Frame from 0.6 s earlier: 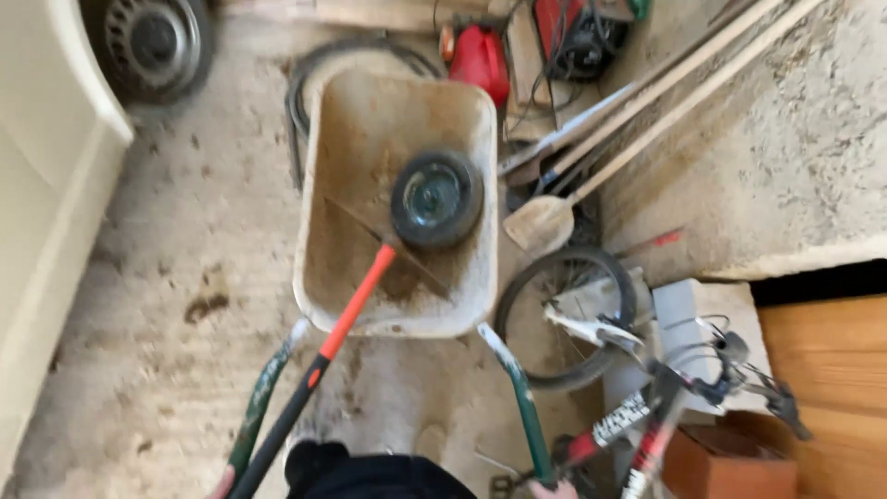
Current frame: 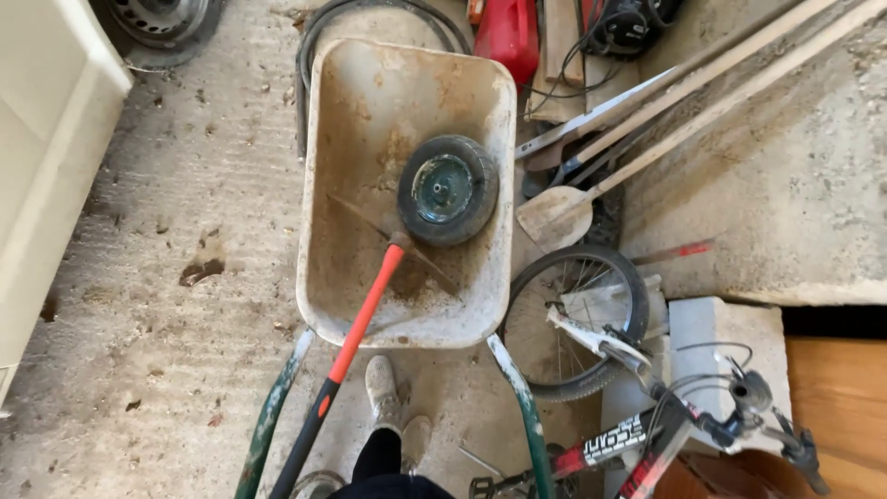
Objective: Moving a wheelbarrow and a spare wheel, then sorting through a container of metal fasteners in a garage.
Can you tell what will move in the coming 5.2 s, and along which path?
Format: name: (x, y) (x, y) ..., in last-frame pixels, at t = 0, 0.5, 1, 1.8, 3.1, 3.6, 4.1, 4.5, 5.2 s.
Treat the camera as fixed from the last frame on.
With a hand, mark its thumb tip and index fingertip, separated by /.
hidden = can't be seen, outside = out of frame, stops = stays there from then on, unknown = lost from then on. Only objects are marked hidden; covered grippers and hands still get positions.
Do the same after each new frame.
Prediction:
wheelbarrow with green handles: hidden (413, 109) (418, 23) (416, 0) (417, 37) (418, 55) (411, 62) (404, 39) (404, 39)
pickaxe with orange and black handle: hidden (367, 225) (367, 96) (360, 80) (364, 134) (363, 142) (355, 162) (351, 159) (381, 124)
spare wheel with green hub: hidden (448, 95) (454, 21) outside (451, 31) (451, 33) (446, 41) stops

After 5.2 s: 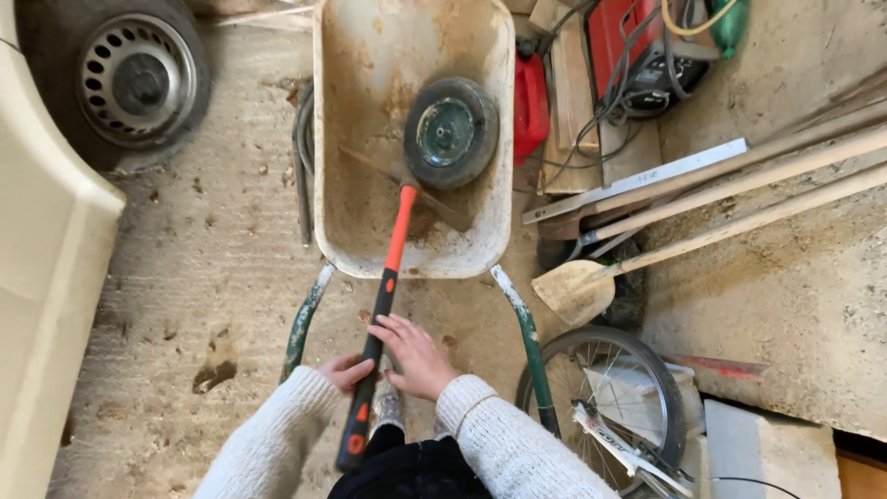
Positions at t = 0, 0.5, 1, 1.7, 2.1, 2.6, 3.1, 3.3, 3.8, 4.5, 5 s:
pickaxe with orange and black handle: (391, 270) (408, 211) (428, 141) (642, 146) (736, 199) (644, 233) (615, 239) (615, 240) (628, 247) stops
left hand: (375, 362)/(376, 359) (338, 324)/(350, 326) (295, 356)/(310, 358) (345, 296)/(354, 299) (383, 285)/(391, 293) (395, 308)/(400, 316) (388, 323)/(396, 329) (392, 325)/(398, 332) (393, 332)/(398, 339) (405, 319)/(411, 326) (399, 312)/(403, 317)
right hand: (388, 375)/(369, 327) (389, 231)/(397, 242) (444, 63)/(446, 96) outside outside (696, 194)/(700, 210) (657, 213)/(658, 229) (659, 217)/(655, 228) (692, 230)/(707, 244) (630, 268)/(629, 261) (599, 351)/(596, 342)

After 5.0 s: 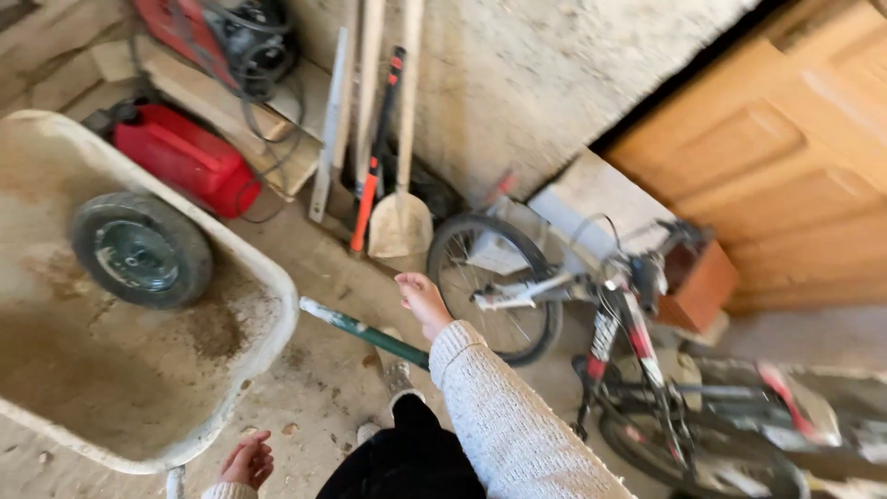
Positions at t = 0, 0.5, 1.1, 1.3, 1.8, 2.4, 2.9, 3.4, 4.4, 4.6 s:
left hand: (257, 432)/(269, 428) (291, 445)/(301, 441) outside outside outside outside outside outside outside outside
right hand: (403, 287)/(396, 282) (463, 344)/(457, 339) (435, 350)/(429, 339) (413, 366)/(406, 361) (396, 387)/(389, 387) outside outside (274, 477)/(266, 477) (150, 385)/(155, 379) (106, 368)/(110, 361)

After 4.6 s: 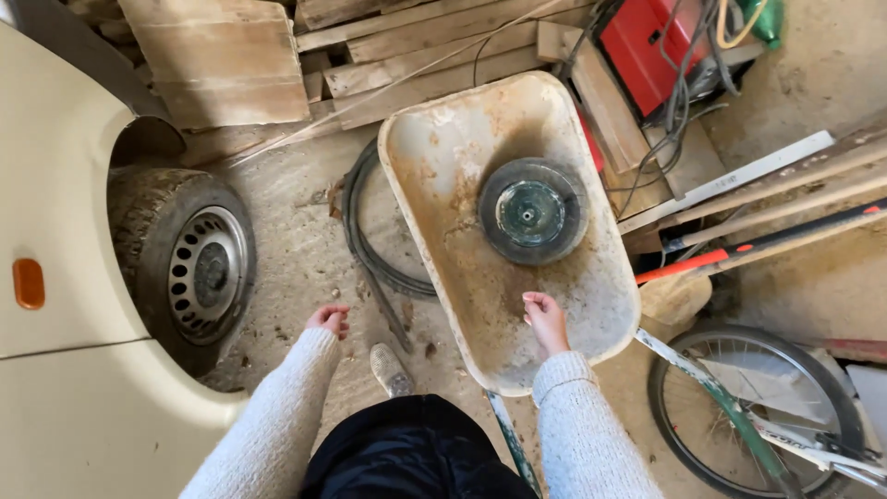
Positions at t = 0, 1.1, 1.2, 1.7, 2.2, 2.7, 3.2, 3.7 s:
spare wheel with green hub: (532, 212) (532, 212) (533, 206) (532, 209) (531, 217) (516, 232) (512, 231) (477, 88)
left hand: (346, 310)/(349, 305) (285, 317)/(289, 316) (282, 324)/(286, 323) (287, 321)/(291, 320) (359, 260)/(364, 255) (353, 245)/(358, 242) (312, 216)/(318, 213) (247, 115)/(254, 113)
right hand: (525, 300)/(523, 295) (543, 189)/(553, 177) (545, 190)/(556, 175) (539, 191)/(556, 168) (538, 201)/(555, 177) (505, 236)/(510, 205) (523, 237)/(539, 213) (493, 60)/(525, 88)

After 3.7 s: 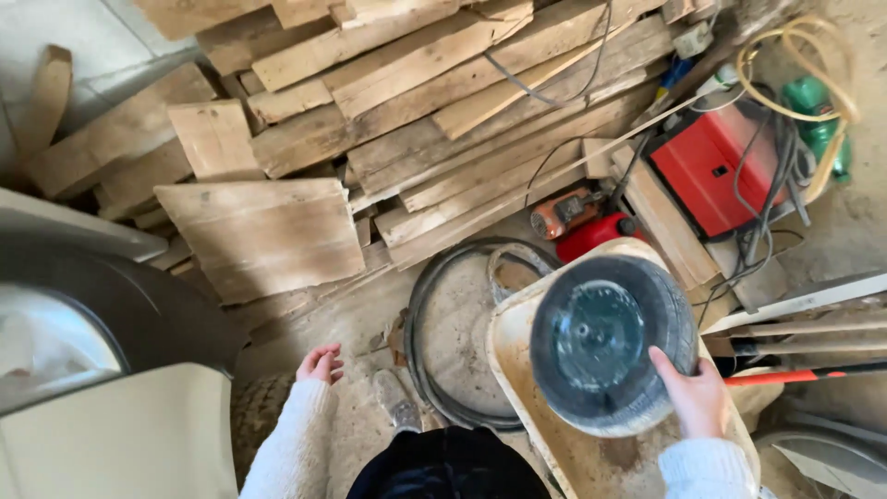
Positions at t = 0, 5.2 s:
right hand: (651, 351)/(676, 361) outside

